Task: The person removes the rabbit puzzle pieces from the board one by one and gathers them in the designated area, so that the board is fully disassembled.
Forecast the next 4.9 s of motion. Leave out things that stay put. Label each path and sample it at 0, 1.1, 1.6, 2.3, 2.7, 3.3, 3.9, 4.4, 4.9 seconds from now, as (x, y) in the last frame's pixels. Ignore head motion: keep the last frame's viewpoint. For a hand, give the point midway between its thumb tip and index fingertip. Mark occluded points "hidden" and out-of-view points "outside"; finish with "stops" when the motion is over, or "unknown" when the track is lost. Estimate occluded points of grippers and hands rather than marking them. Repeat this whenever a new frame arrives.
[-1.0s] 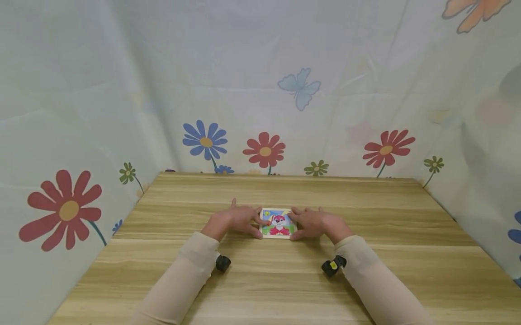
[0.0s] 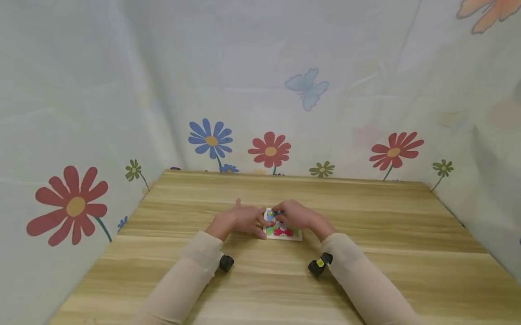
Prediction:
blue corner puzzle piece with yellow spot: (270, 214) (270, 214) (270, 214) (270, 213) (270, 215) (271, 213) (271, 213) (274, 209) (307, 204)
right hand: (269, 214) (267, 216) (267, 215) (267, 214) (269, 213) (270, 212) (270, 209) (271, 204) (301, 200)

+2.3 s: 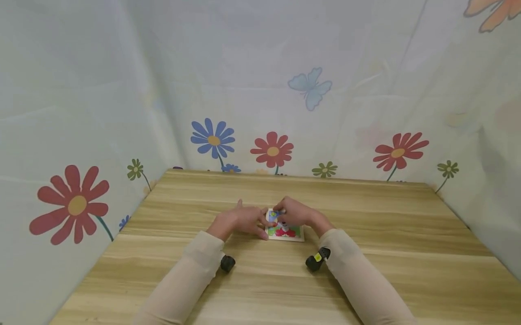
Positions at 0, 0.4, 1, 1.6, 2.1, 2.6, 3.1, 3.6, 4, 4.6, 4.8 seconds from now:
blue corner puzzle piece with yellow spot: (272, 214) (273, 215) (274, 214) (273, 213) (276, 209) (310, 205) (317, 215) (316, 215) (316, 215) hidden hidden
right hand: (269, 214) (271, 214) (272, 212) (272, 210) (273, 204) (303, 200) (311, 213) (311, 213) (311, 213) (288, 208) (277, 211)

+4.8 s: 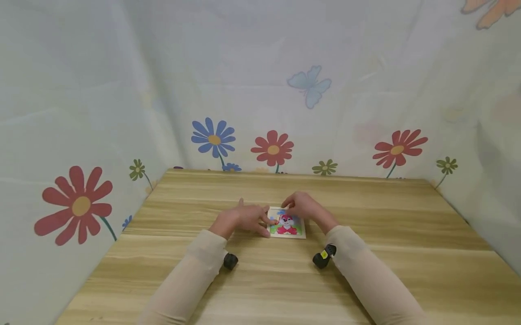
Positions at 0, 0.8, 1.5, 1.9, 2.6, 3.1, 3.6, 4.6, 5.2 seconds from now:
blue and red edge puzzle piece: (283, 213) (283, 212) (285, 211) (286, 207) (315, 200) (331, 206) (328, 211) (327, 213) hidden
right hand: (278, 209) (274, 212) (277, 211) (277, 205) (307, 198) (324, 205) (322, 209) (321, 209) (294, 208)

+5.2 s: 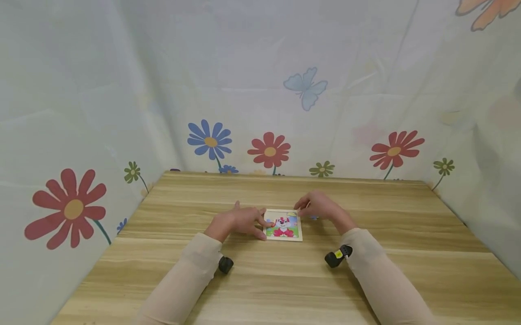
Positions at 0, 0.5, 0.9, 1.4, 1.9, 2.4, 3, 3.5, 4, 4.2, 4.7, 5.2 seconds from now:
blue and pale yellow corner puzzle piece: (293, 216) (292, 216) (291, 216) (290, 213) (290, 213) (307, 204) (340, 210) (343, 215) stops
right hand: (291, 210) (283, 217) (283, 217) (281, 215) (281, 214) (296, 201) (329, 205) (333, 213) stops

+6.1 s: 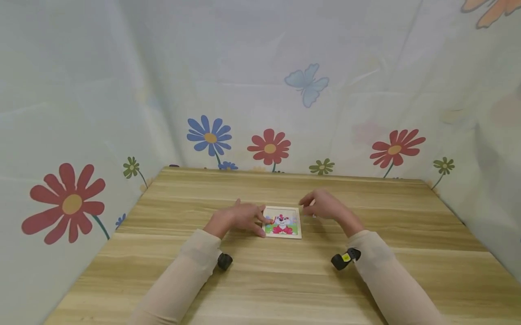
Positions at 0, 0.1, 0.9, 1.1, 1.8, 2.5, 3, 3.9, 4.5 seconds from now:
blue edge puzzle piece with rabbit ear: hidden hidden (270, 220) (270, 220) (270, 219) (270, 219) (271, 217) (306, 206) (315, 223)
right hand: (296, 206) (285, 211) (271, 219) (270, 220) (269, 217) (267, 217) (269, 213) (301, 205) (310, 222)

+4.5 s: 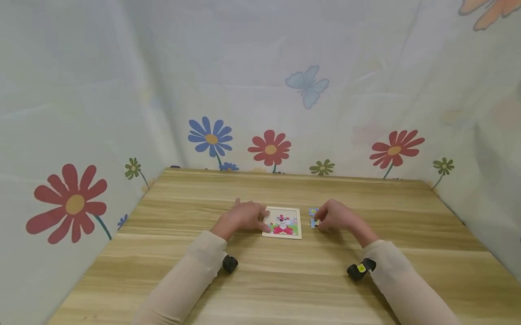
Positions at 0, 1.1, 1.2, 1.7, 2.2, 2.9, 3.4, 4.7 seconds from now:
rabbit face puzzle piece: (283, 221) (283, 221) (283, 221) (283, 221) (283, 221) (283, 219) (285, 217) (286, 210)
right hand: (311, 222) (309, 222) (310, 221) (295, 213) (276, 219) (276, 219) (277, 218) (280, 209)

